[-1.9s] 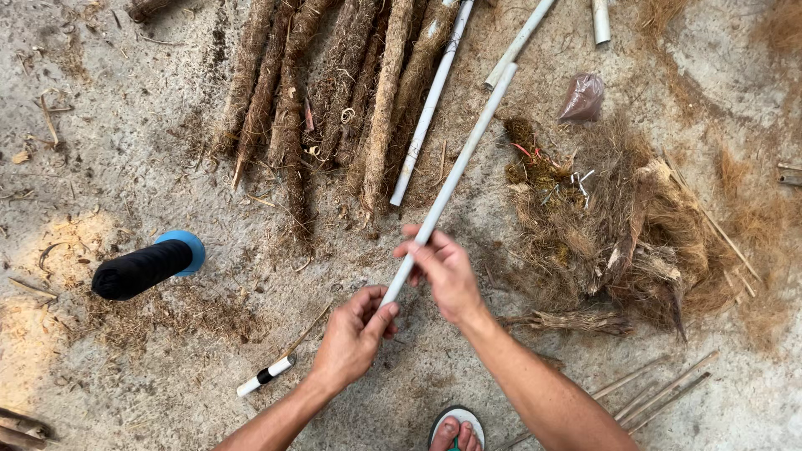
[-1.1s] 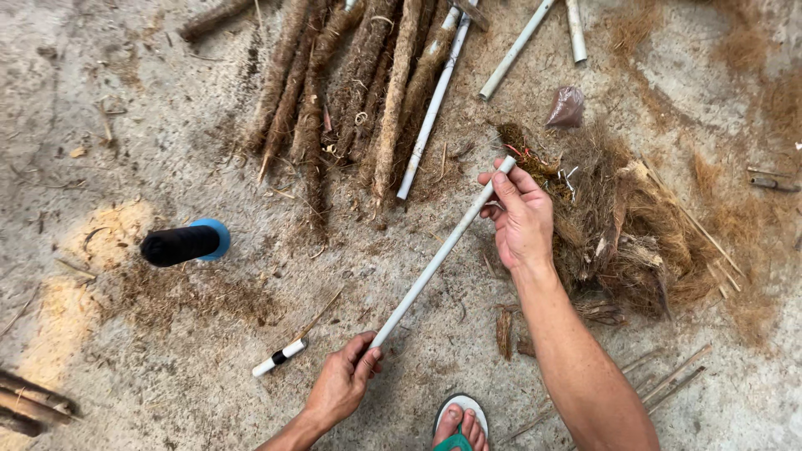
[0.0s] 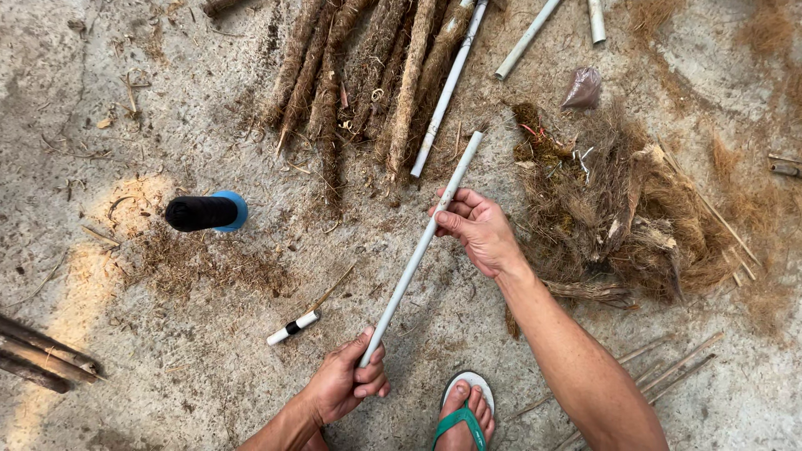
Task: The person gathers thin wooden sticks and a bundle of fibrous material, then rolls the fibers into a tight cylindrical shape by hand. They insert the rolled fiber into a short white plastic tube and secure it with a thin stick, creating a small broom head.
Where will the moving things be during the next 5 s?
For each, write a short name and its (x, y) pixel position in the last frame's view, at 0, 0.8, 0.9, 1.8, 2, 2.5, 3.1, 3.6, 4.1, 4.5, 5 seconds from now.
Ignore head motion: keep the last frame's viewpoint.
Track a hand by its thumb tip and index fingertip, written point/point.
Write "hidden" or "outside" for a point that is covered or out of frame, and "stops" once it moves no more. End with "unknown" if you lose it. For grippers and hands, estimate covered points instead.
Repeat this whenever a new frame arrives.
long pale grey plastic tube: (420, 251) (417, 249) (418, 249) (427, 263) (424, 271) (353, 313) (390, 274) (451, 193) (457, 179) (430, 176) (430, 176)
single thin wooden stick: (664, 391) (664, 391) (664, 391) (664, 391) (664, 391) (664, 391) (664, 391) (658, 402) (656, 404) (735, 397) (681, 336)
left hand: (365, 327)/(372, 360) (368, 322)/(371, 362) (369, 321)/(371, 361) (367, 346)/(368, 367) (373, 331)/(378, 329) (382, 283)/(389, 278) (415, 253)/(426, 218) (460, 178)/(471, 143) (457, 228)/(470, 203) (467, 260)/(479, 242) (562, 364)/(565, 342)
right hand: (443, 213)/(439, 194) (448, 197)/(439, 204) (449, 197)/(440, 204) (473, 202)/(465, 193) (462, 225)/(457, 212) (479, 313)/(485, 304) (591, 382)/(600, 374) (616, 383)/(636, 382) (639, 390)/(646, 392) (692, 402)/(699, 406) (605, 333)/(615, 322)

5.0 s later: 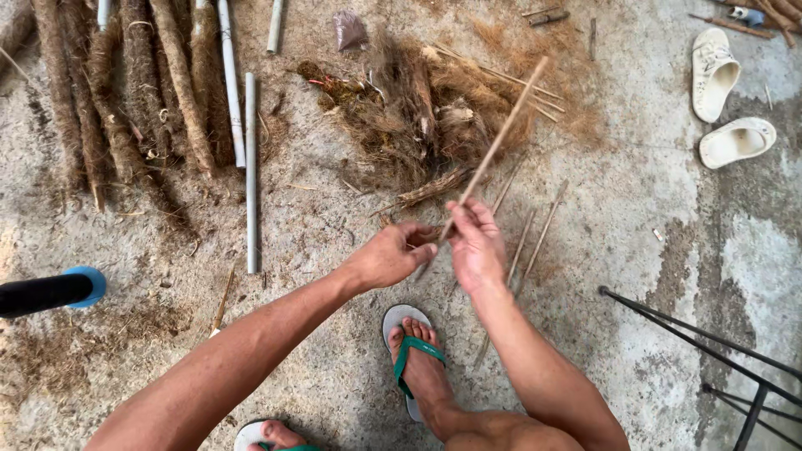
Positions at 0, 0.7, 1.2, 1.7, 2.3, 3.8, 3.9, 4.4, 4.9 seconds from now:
single thin wooden stick: (482, 168) (491, 203) (511, 206) (497, 190) (456, 181) (379, 134) (375, 133) (373, 134) (291, 146)
bunch of thin wooden sticks: (518, 251) (520, 261) (564, 256) (535, 247) (502, 210) (400, 133) (399, 130) (394, 130) (319, 159)
left hand: (433, 249)/(434, 234) (439, 270)/(443, 267) (472, 269)/(476, 266) (455, 258)/(457, 254) (413, 251)/(417, 248) (352, 225)/(356, 216) (352, 226)/(356, 217) (352, 227)/(356, 218) (343, 201)/(307, 160)
right hand: (460, 210)/(463, 198) (503, 309)/(506, 308) (559, 266)/(557, 262) (524, 271)/(531, 272) (476, 227)/(486, 231) (372, 166)/(356, 163) (370, 166)/(354, 159) (370, 166)/(352, 160) (310, 208)/(304, 209)

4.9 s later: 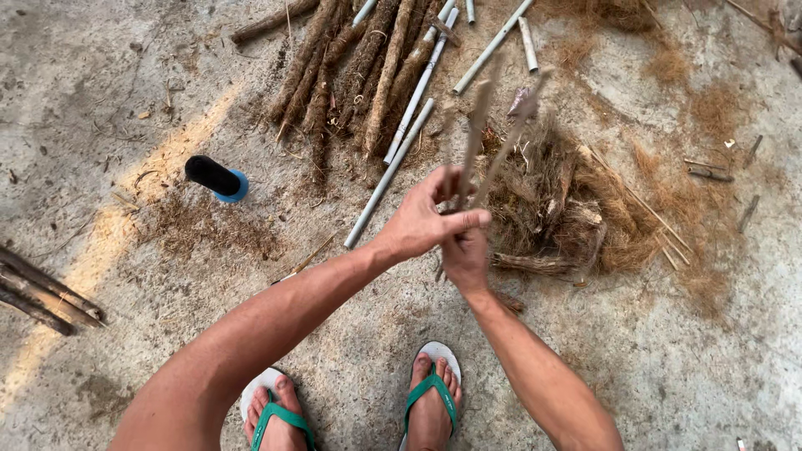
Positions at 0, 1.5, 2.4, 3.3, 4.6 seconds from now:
single thin wooden stick: (470, 163) (434, 203) (416, 222) (382, 273) (361, 272)
bunch of thin wooden sticks: (482, 182) (462, 203) (598, 368) (601, 356) (601, 356)
long bundle of brown fiber: hidden hidden (635, 223) (633, 212) outside
left hand: (482, 220)/(467, 183) (431, 165)/(441, 151) (427, 182)/(435, 178) (409, 238)/(411, 234) (391, 229)/(391, 232)
right hand: (442, 224)/(435, 223) (451, 230)/(433, 235) (576, 374)/(585, 376) (626, 208)/(632, 200) outside

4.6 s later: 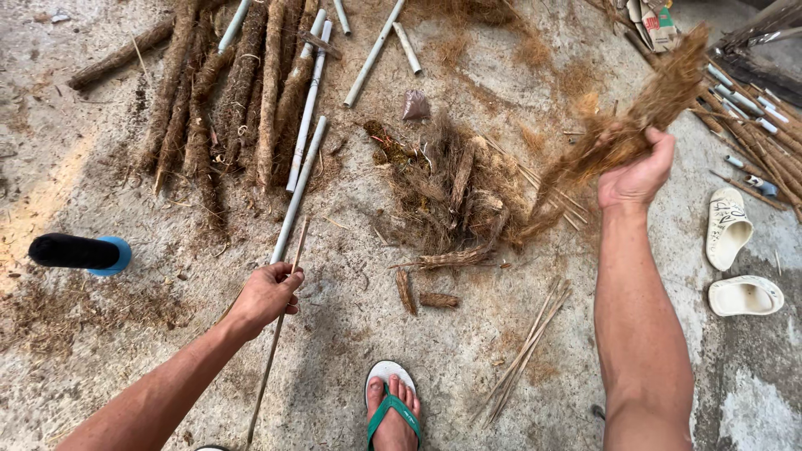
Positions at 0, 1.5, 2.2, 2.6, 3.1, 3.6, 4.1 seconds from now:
single thin wooden stick: (277, 332) (158, 430) hidden hidden hidden hidden hidden
long bundle of brown fiber: (633, 125) (515, 93) (382, 235) (369, 231) (321, 227) (313, 228) (272, 226)
small tuft of brown fiber: hidden hidden hidden (481, 170) (481, 170) (481, 170) (475, 191)
left hand: (299, 276)/(301, 278) (165, 445)/(154, 429) (365, 231)/(373, 243) (341, 229)/(343, 225) (311, 216)/(318, 224) (330, 228)/(318, 229) (284, 216)/(290, 230)
right hand: (657, 130)/(643, 118) (512, 112)/(508, 80) (378, 272)/(395, 214) (453, 243)/(442, 212) (504, 241)/(524, 194) (371, 238)/(374, 225) (462, 200)/(463, 194)

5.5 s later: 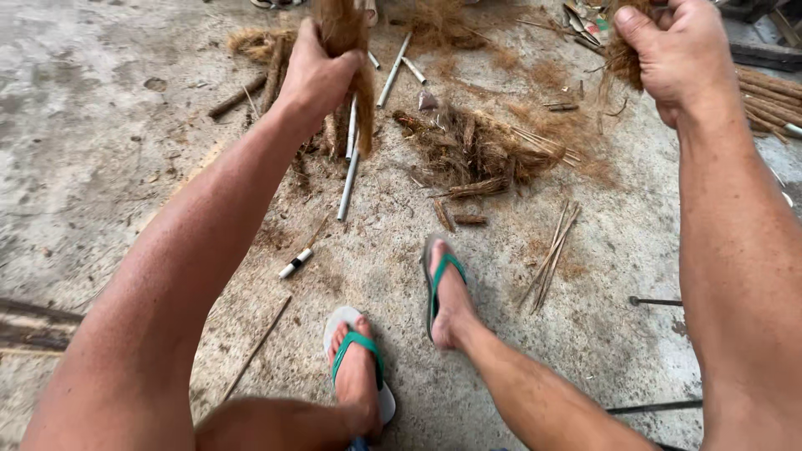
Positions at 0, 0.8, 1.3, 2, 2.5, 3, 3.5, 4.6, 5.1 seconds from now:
long bundle of brown fiber: (347, 56) (423, 165) (382, 208) (375, 194) stops
small tuft of brown fiber: (629, 44) (521, 149) (460, 208) (421, 211) (421, 213) (430, 218) (419, 219) (478, 238) (446, 225)
left hand: (354, 57)/(337, 38) (426, 156)/(410, 147) (385, 203)/(374, 197) (423, 199)/(431, 197) (423, 203)/(432, 199) (405, 194)/(421, 187) (407, 178)/(407, 169) (469, 249)/(476, 236) (446, 218)/(446, 205)
right hand: (622, 12)/(621, 2) (522, 156)/(522, 150) (460, 206)/(461, 201) (426, 219)/(424, 207) (422, 217)/(436, 195) (436, 212)/(438, 193) (433, 226)/(419, 204) (528, 202)/(520, 174) (456, 202)/(451, 192)

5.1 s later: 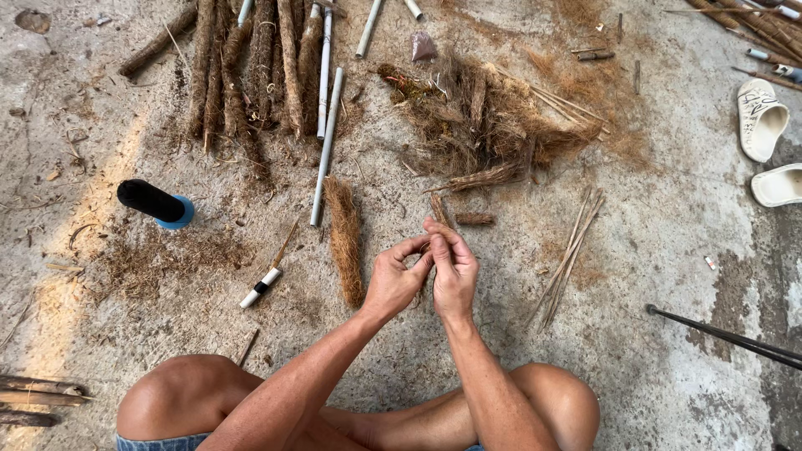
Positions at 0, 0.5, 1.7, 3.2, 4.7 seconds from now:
small tuft of brown fiber: (429, 257) (427, 274) (391, 217) (383, 212) (395, 213)
left hand: (428, 255)/(428, 237) (425, 231)/(423, 197) (374, 196)/(381, 192) (373, 195)/(378, 198) (396, 218)/(405, 214)
right hand: (438, 240)/(432, 227) (446, 259)/(435, 219) (410, 243)/(411, 228) (414, 245)/(414, 238) (407, 246)/(433, 213)

